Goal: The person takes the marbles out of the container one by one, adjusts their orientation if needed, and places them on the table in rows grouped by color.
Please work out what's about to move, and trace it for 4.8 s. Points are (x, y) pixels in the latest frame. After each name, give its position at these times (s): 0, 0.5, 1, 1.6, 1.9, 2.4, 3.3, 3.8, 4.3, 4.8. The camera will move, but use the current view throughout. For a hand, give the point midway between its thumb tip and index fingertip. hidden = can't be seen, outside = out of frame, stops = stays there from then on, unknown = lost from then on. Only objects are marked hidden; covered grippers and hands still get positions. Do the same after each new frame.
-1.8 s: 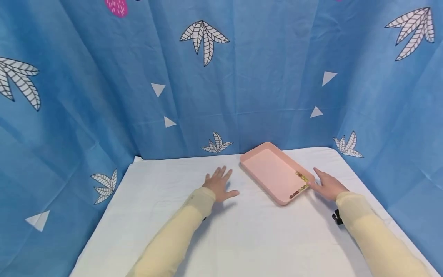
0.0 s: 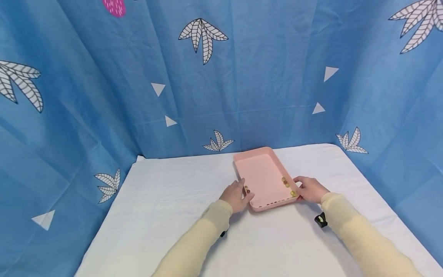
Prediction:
pink plastic tray: (265, 179) (255, 181) (247, 186) (240, 189) (236, 190) (231, 191) stops
left hand: (245, 186) (232, 188) (222, 193) (215, 195) (210, 196) (205, 199) (206, 201) (206, 203) (209, 209) (210, 209)
right hand: (292, 187) (280, 193) (272, 196) (263, 200) (258, 200) (253, 200) (253, 202) (256, 196) (241, 179) (220, 173)

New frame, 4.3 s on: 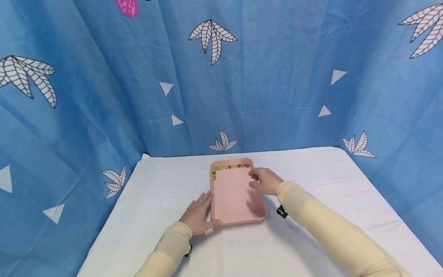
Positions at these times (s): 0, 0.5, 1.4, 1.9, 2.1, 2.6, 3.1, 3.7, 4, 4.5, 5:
yellow-green glass marble: (214, 178) (214, 178) (214, 178) (215, 177) (215, 179) (215, 180) (218, 176) (249, 158) (266, 160) (280, 170) (279, 177)
right hand: (247, 180) (225, 173) (214, 179) (211, 181) (211, 182) (211, 182) (216, 175) (247, 160) (264, 162) (277, 172) (277, 178)

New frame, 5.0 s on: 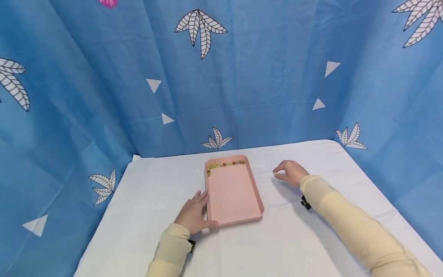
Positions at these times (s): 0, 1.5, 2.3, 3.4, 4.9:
yellow-green glass marble: (274, 173) (263, 180) stops
right hand: (272, 175) (261, 181) (253, 165) (219, 167) (207, 176)

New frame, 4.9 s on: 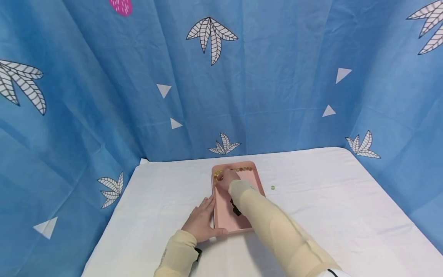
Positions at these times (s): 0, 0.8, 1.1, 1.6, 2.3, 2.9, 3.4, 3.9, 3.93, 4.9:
yellow-green glass marble: (216, 180) (217, 181) (220, 179) (235, 166) (269, 171) (281, 181) (279, 184) stops
right hand: (214, 182) (214, 183) (217, 179) (232, 168) (267, 173) (278, 182) (277, 185) (278, 186) (278, 186) (278, 176)

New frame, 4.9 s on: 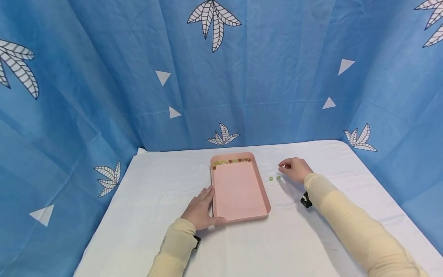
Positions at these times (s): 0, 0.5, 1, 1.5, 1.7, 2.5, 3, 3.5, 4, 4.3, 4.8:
yellow-green glass marble: (214, 164) (214, 164) (214, 164) (214, 164) (214, 164) (214, 164) (216, 166) (216, 168) (220, 164) (224, 158) (246, 149)
right hand: (277, 168) (260, 161) (240, 159) (222, 165) (218, 165) (214, 165) (213, 169) (212, 172) (216, 166) (219, 159) (243, 151)

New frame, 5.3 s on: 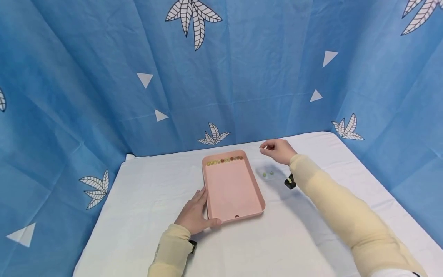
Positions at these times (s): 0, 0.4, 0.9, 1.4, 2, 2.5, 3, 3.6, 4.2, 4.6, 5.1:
yellow-green glass marble: (260, 148) (275, 154) (281, 164) (280, 169) stops
right hand: (258, 150) (273, 155) (279, 165) (278, 170) (277, 172) (277, 170) (273, 157) (247, 155) (220, 157) (211, 161) (207, 162)

